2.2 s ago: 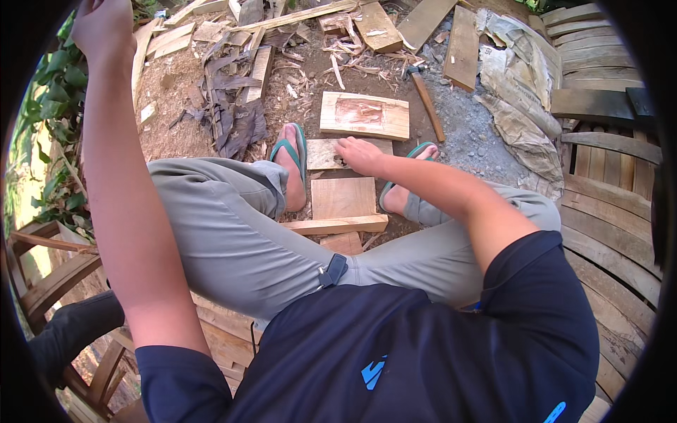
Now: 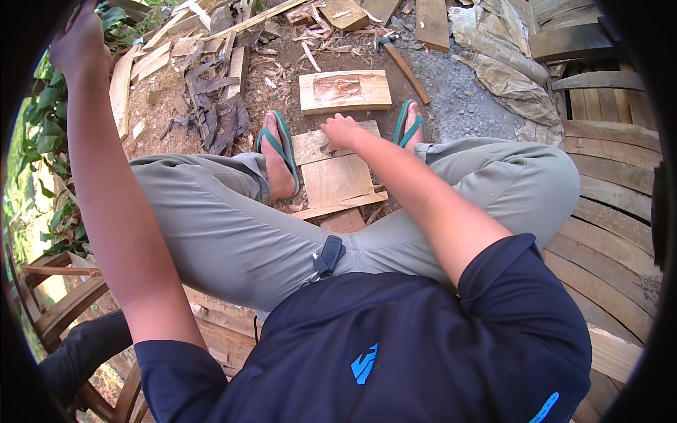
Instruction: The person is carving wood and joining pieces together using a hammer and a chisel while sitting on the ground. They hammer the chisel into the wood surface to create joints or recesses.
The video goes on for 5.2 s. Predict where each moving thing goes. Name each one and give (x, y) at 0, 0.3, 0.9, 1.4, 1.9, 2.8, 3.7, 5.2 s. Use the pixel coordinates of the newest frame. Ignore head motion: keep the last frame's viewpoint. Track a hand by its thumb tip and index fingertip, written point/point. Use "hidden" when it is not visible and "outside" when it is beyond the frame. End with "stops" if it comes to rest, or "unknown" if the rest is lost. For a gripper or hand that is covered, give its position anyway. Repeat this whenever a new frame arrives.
claw hammer with wooden handle: (402, 66) (402, 66) (402, 66) (402, 66) (402, 66) (402, 66) (402, 66) (386, 43)
blue-handled chisel: hidden hidden outside outside outside outside outside (294, 79)
wood block with carved rectangular recess: (345, 91) (345, 91) (345, 91) (326, 109) stops
right hand: (333, 144)/(326, 133) (335, 142)/(329, 136) (349, 92)/(342, 65) (349, 123)/(331, 89) (340, 133)/(317, 86) (336, 133)/(309, 94) (434, 37)/(410, 23) (402, 71)/(404, 75)

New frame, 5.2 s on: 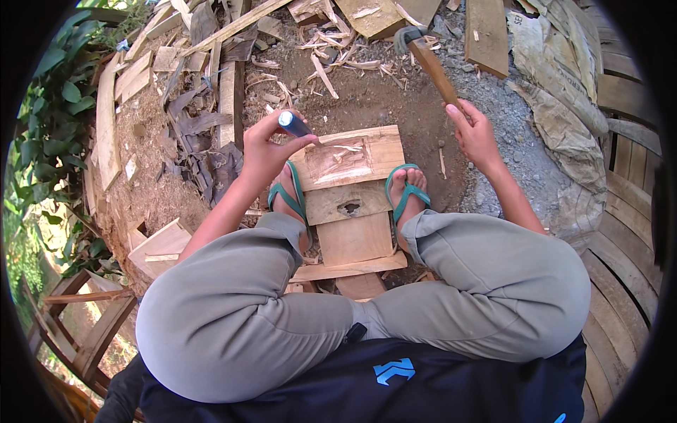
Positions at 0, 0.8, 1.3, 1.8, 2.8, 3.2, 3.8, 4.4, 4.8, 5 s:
claw hammer with wooden handle: (432, 68) (366, 77) (398, 49) (365, 80) (375, 123) (356, 123) (363, 125) (374, 87) (369, 85) (364, 89)
blue-handled chisel: (301, 130) (315, 112) (313, 115) (311, 126) (315, 141) (317, 136) (303, 113) (288, 124) (292, 132) (294, 136)
left hand: (313, 138)/(303, 119) (329, 129)/(322, 113) (328, 128)/(319, 108) (326, 140)/(318, 121) (324, 153)/(326, 135) (324, 147)/(326, 129) (310, 123)/(306, 104) (300, 136)/(299, 120) (306, 145)/(304, 130) (309, 149)/(307, 133)
right hand: (448, 113)/(450, 114) (417, 122)/(416, 118) (423, 122)/(424, 85) (416, 132)/(416, 95) (421, 155)/(409, 121) (415, 150)/(405, 115) (410, 145)/(407, 117) (413, 133)/(413, 100) (412, 134)/(411, 98) (408, 137)/(406, 104)

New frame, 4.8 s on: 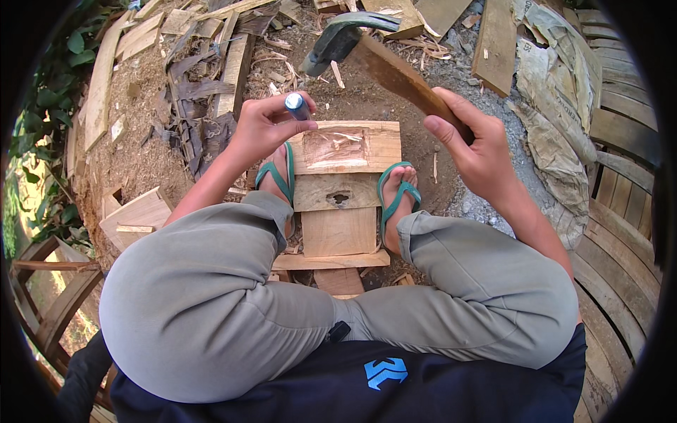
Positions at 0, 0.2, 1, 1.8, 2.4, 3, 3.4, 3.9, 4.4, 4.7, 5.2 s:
claw hammer with wooden handle: (391, 74) (386, 76) (348, 107) (371, 90) (335, 148) (328, 124) (339, 123) (337, 118) (360, 58) (380, 60) (346, 154)
blue-handled chisel: (299, 109) (301, 113) hidden (277, 122) (291, 132) (291, 132) (291, 132) (291, 133) (283, 78) (292, 114) (297, 140)
left hand: (311, 124)/(311, 110) (314, 128)/(314, 113) (308, 127)/(304, 111) (294, 133)/(290, 115) (296, 140)/(303, 126) (301, 141)/(295, 128) (306, 140)/(295, 124) (309, 137)/(301, 127) (297, 83)/(292, 71) (308, 128)/(305, 110) (302, 151)/(308, 135)
right hand: (428, 124)/(431, 93) (425, 126)/(427, 96) (408, 141)/(402, 105) (422, 138)/(419, 104) (403, 163)/(386, 132) (395, 156)/(388, 121) (393, 152)/(389, 120) (392, 147)/(391, 121) (398, 101)/(398, 93) (416, 108)/(415, 93) (406, 167)/(397, 136)

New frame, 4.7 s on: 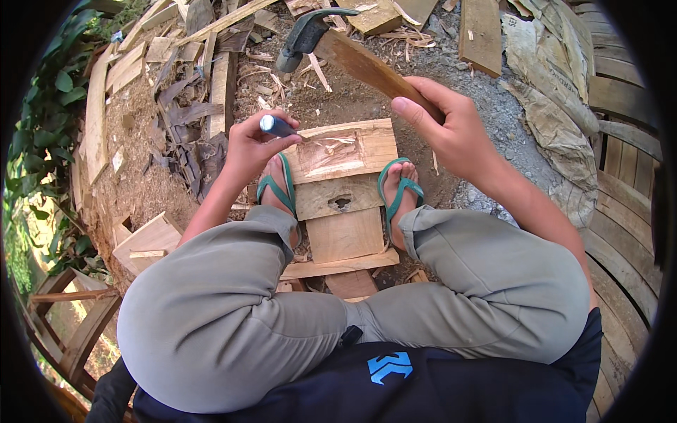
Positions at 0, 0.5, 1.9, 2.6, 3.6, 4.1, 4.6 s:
claw hammer with wooden handle: (354, 61) (332, 163) (347, 113) (395, 95) (396, 128) (398, 97) (487, 103)
blue-handled chisel: (280, 127) (290, 151) (255, 107) (289, 112) (305, 112) (320, 129) (334, 144)
left hand: (298, 138)/(293, 121) (296, 161)/(300, 145) (271, 115)/(265, 100) (303, 122)/(296, 104) (321, 123)/(316, 106) (337, 141)/(333, 124) (348, 154)/(346, 137)
right hand: (397, 105)/(397, 90) (396, 168)/(380, 138) (394, 148)/(393, 125) (427, 137)/(424, 115) (434, 157)/(428, 133) (423, 146)/(429, 137) (521, 182)/(540, 179)

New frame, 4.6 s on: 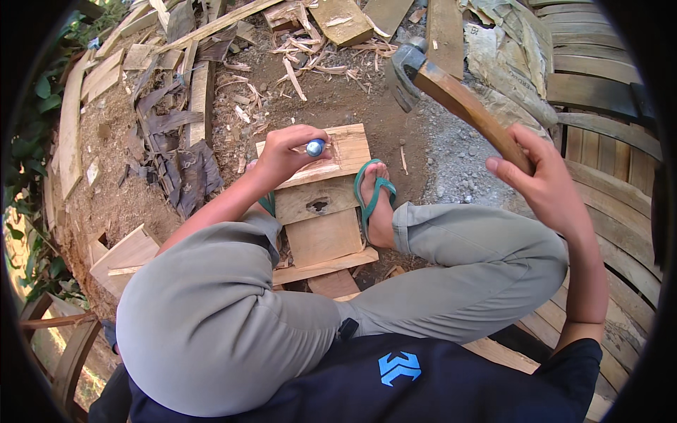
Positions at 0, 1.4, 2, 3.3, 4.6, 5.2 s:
claw hammer with wooden handle: (457, 104) (367, 163) (383, 125) (330, 43) (430, 116) (390, 112)
blue-handled chisel: (315, 148) hidden (330, 122) (342, 103) (341, 123) (337, 115)
left hand: (328, 157)/(326, 141) (330, 146)/(333, 127) (336, 138)/(336, 118) (341, 123)/(341, 115) (338, 141)/(344, 128) (337, 130)/(346, 117)
right hand: (490, 165)/(506, 163) (396, 204)/(418, 196) (410, 169)/(423, 181) (323, 102)/(340, 96) (433, 179)/(435, 179) (393, 175)/(405, 177)

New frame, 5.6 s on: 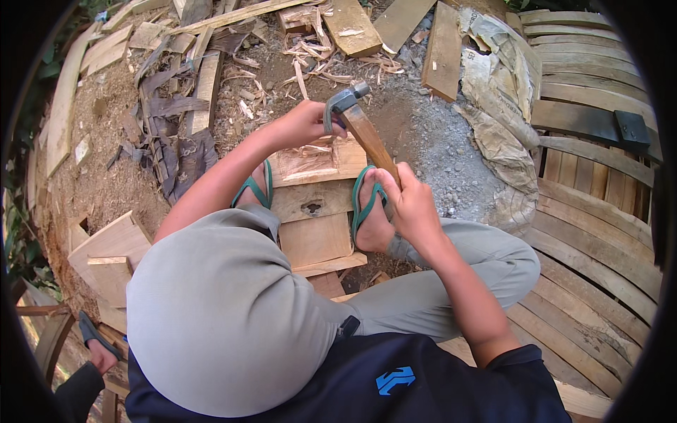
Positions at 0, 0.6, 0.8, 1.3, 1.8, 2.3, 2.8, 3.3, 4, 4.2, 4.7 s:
claw hammer with wooden handle: (363, 132) (319, 35) (323, 38) (317, 58) (316, 71) (388, 92) (396, 139) (391, 139) (316, 57) (302, 34) (365, 45)
left hand: (343, 134)/(346, 127) (333, 108)/(333, 99) (333, 105)/(334, 95) (340, 127)/(348, 111) (336, 134)/(346, 117) (338, 140)/(350, 125) (338, 138)/(349, 126) (335, 140)/(353, 121) (340, 139)/(342, 123) (334, 114)/(335, 102) (336, 142)/(340, 123)
right hand: (386, 171)/(396, 181) (323, 77)/(339, 73) (328, 71)/(342, 69) (341, 103)/(358, 99) (339, 115)/(358, 110) (405, 142)/(410, 157) (400, 187)/(407, 189) (401, 188)/(406, 197) (329, 91)/(345, 88) (318, 64)/(333, 64) (365, 87)/(379, 96)

